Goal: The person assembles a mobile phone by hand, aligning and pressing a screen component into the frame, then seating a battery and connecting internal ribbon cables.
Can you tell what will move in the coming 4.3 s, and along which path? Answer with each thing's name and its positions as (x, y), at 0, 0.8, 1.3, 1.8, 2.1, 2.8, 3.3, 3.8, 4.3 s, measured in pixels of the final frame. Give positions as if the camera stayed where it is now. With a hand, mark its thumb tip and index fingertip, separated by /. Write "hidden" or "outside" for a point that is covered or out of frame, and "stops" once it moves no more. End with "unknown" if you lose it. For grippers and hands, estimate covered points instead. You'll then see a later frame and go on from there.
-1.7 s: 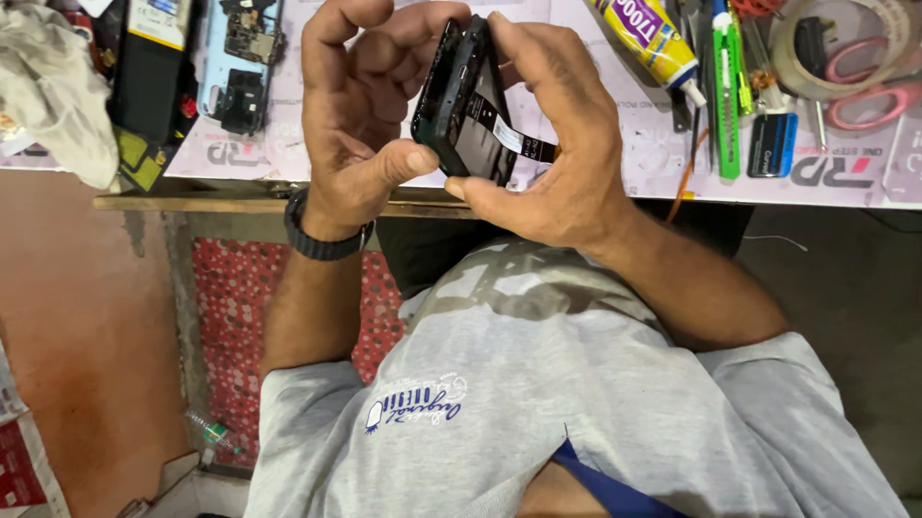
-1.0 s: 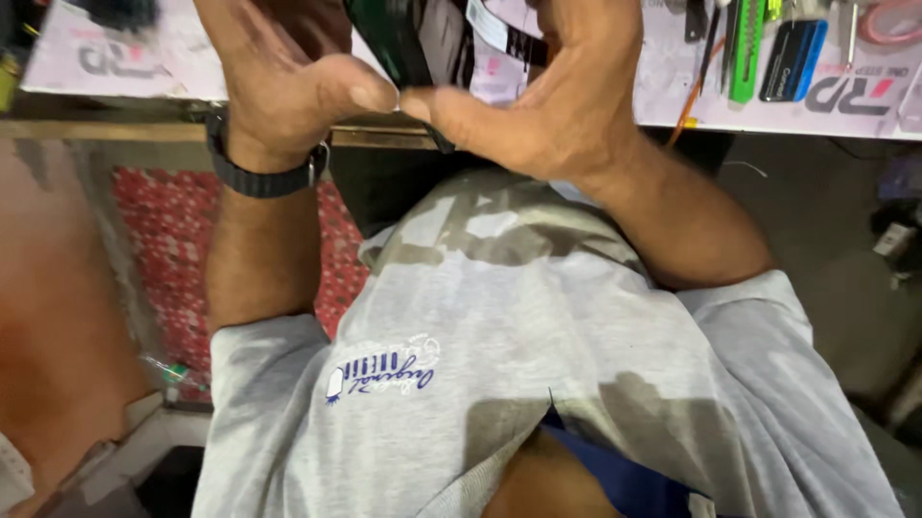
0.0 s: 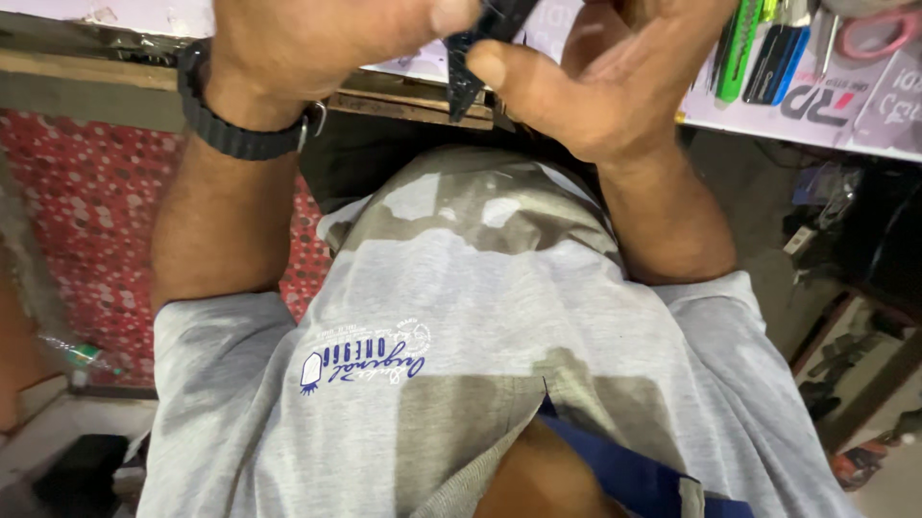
black replacement phone screen with HIGH QUALITY film: hidden (443, 87) (430, 11) outside outside outside outside outside outside
black phone frame: (493, 32) (532, 26) outside outside outside outside outside outside outside
right hand: (500, 77)/outside (517, 75)/outside (516, 54)/outside (479, 42)/outside (461, 43)/outside (429, 37)/outside (397, 12)/outside (393, 26)/outside (400, 38)/outside

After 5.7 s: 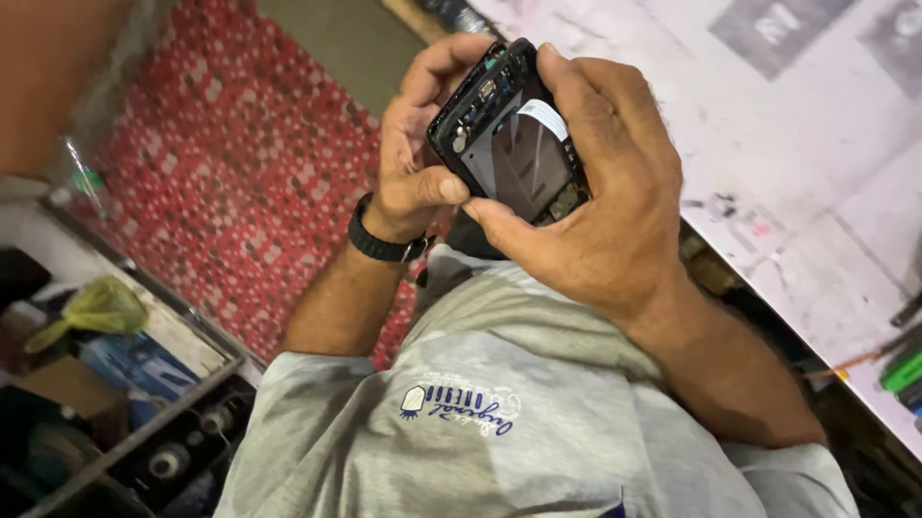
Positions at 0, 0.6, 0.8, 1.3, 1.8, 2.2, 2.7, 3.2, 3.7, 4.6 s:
black replacement phone screen with HIGH QUALITY film: (461, 95) (461, 108) (451, 107) (451, 103) (458, 95) (519, 98) (513, 112) (516, 112) (515, 111) (559, 137)
black phone frame: (514, 141) (510, 142) (501, 134) (495, 131) (504, 127) (561, 91) (585, 99) (601, 96) (586, 95) (671, 120)
left hand: (460, 191)/(477, 49) (459, 190)/(475, 56) (457, 184)/(466, 63) (455, 198)/(467, 74) (456, 187)/(473, 65) (527, 174)/(486, 34) (553, 182)/(501, 47) (562, 174)/(504, 47) (551, 164)/(501, 38) (568, 209)/(563, 101)
right hand: (489, 203)/(551, 61) (485, 204)/(538, 62) (476, 198)/(529, 57) (477, 199)/(525, 50) (483, 194)/(534, 40) (534, 183)/(600, 17) (563, 188)/(584, 36) (569, 187)/(587, 38) (548, 184)/(603, 19) (591, 210)/(721, 49)

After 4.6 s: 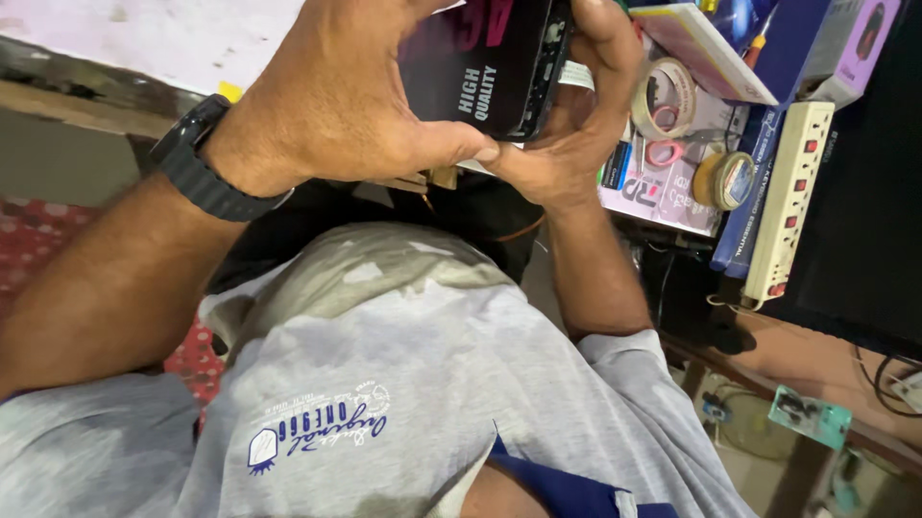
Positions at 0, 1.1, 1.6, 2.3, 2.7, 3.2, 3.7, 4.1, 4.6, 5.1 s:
black replacement phone screen with HIGH QUALITY film: (468, 65) (451, 85) (462, 78) (470, 76) (473, 77) (471, 65) (474, 64) (480, 69) stops
black phone frame: (545, 69) (504, 107) (511, 122) (529, 115) (531, 113) (535, 105) (541, 100) (551, 100) stops
left hand: (466, 148)/(482, 22) (447, 175)/outside (436, 171)/outside (452, 156)/outside (463, 159)/outside (451, 135)/outside (461, 140)/outside (468, 144)/outside (471, 141)/outside (478, 144)/outside
right hand: (459, 152)/(596, 9) (473, 171)/(518, 106) (473, 179)/(515, 114) (481, 132)/(515, 111) (490, 133)/(519, 110) (496, 115)/(530, 102) (510, 112)/(534, 98) (514, 105)/(536, 97) stops

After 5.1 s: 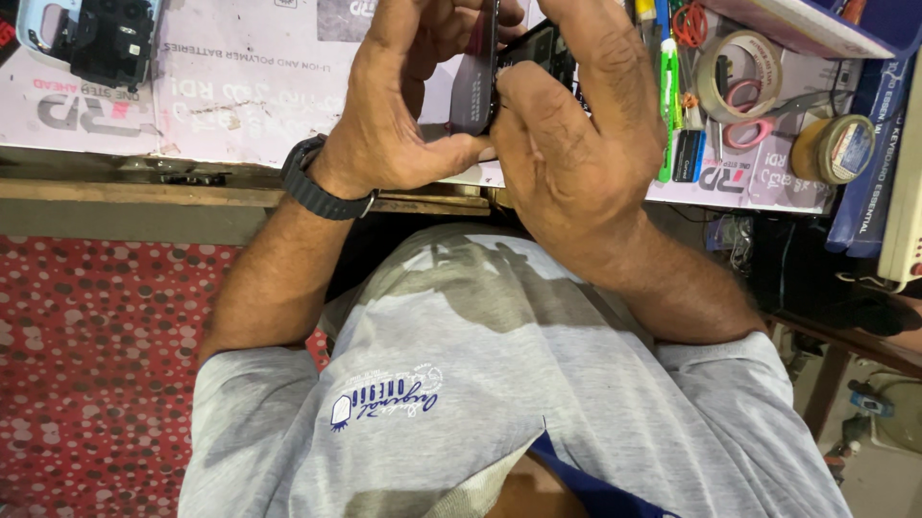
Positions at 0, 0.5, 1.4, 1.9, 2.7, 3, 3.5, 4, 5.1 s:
black replacement phone screen with HIGH QUALITY film: (473, 72) (473, 69) (468, 77) (445, 104) (439, 98) (435, 97) (442, 97) (454, 89) (453, 101)
black phone frame: (537, 72) (534, 72) (525, 98) (508, 108) (525, 107) (528, 103) (539, 106) (566, 95) (535, 115)
left hand: (504, 142)/outside (500, 136)/outside (487, 141)/outside (471, 168)/(426, 27) (457, 170)/(417, 44) (446, 167)/(410, 54) (449, 168)/(413, 52) (463, 163)/(422, 40) (480, 188)/(449, 60)
right hand: (514, 89)/(510, 72) (511, 73)/(517, 65) (498, 114)/(535, 41) (482, 183)/(534, 6) (488, 177)/(541, 25) (490, 172)/(543, 20) (493, 170)/(561, 27) (509, 183)/(566, 37) (491, 189)/(549, 39)

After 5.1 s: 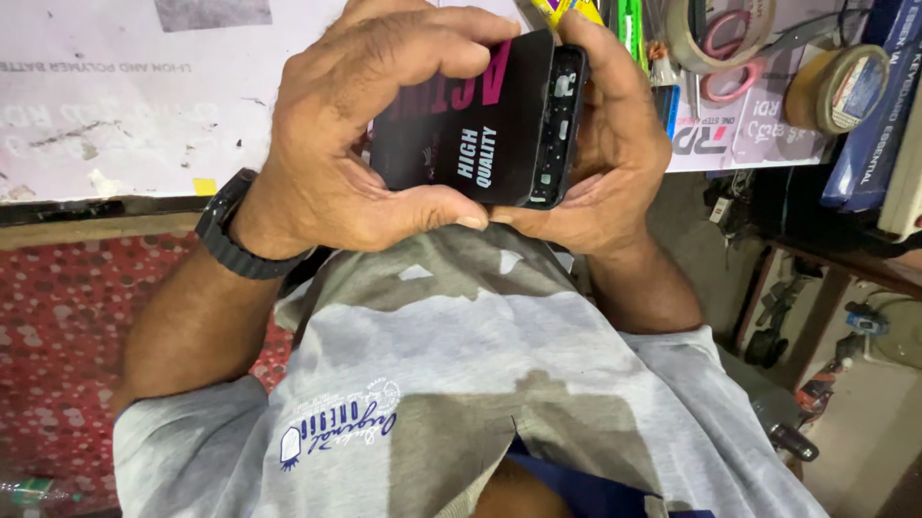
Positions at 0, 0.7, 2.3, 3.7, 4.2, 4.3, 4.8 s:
black replacement phone screen with HIGH QUALITY film: (461, 118) (470, 123) hidden (500, 126) (474, 102) (467, 103) (424, 109)
black phone frame: (550, 127) (564, 134) (587, 130) (621, 132) (585, 115) (566, 113) (517, 105)
right hand: (488, 216)/(578, 19) (497, 220)/(599, 28) (504, 190)/(652, 58) (533, 199)/(691, 74) (505, 213)/outside (493, 211)/outside (480, 191)/outside

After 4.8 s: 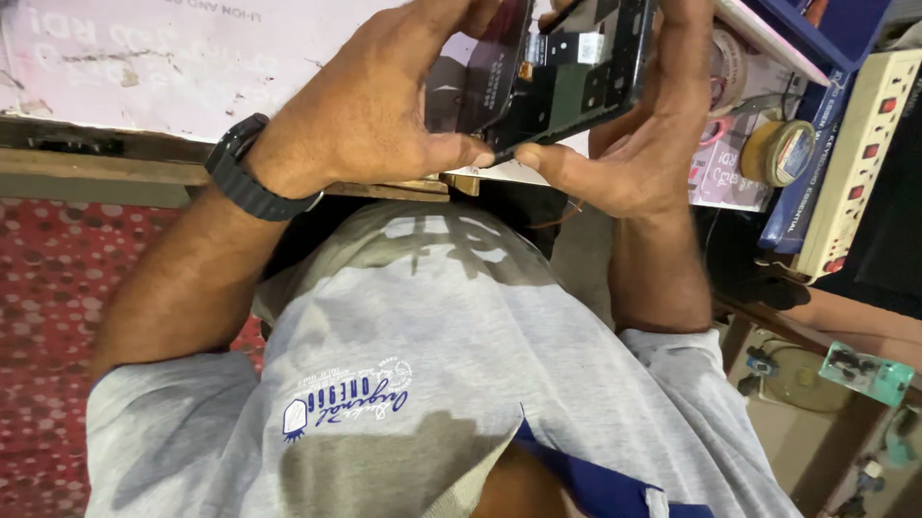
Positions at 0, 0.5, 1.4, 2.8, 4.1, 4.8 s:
black replacement phone screen with HIGH QUALITY film: (487, 69) (499, 64) (524, 72) (541, 67) (550, 81) (575, 79)
black phone frame: (573, 75) (580, 76) (605, 75) (596, 74) (598, 85) (599, 82)
left hand: (480, 157)/outside (490, 161)/outside (523, 175)/(546, 30) (560, 170)/(535, 55) (562, 196)/(556, 69) (566, 194)/(570, 67)
right hand: (524, 153)/outside (526, 156)/outside (510, 167)/outside (513, 178)/(615, 4) (512, 179)/(620, 14) (505, 175)/(630, 33)

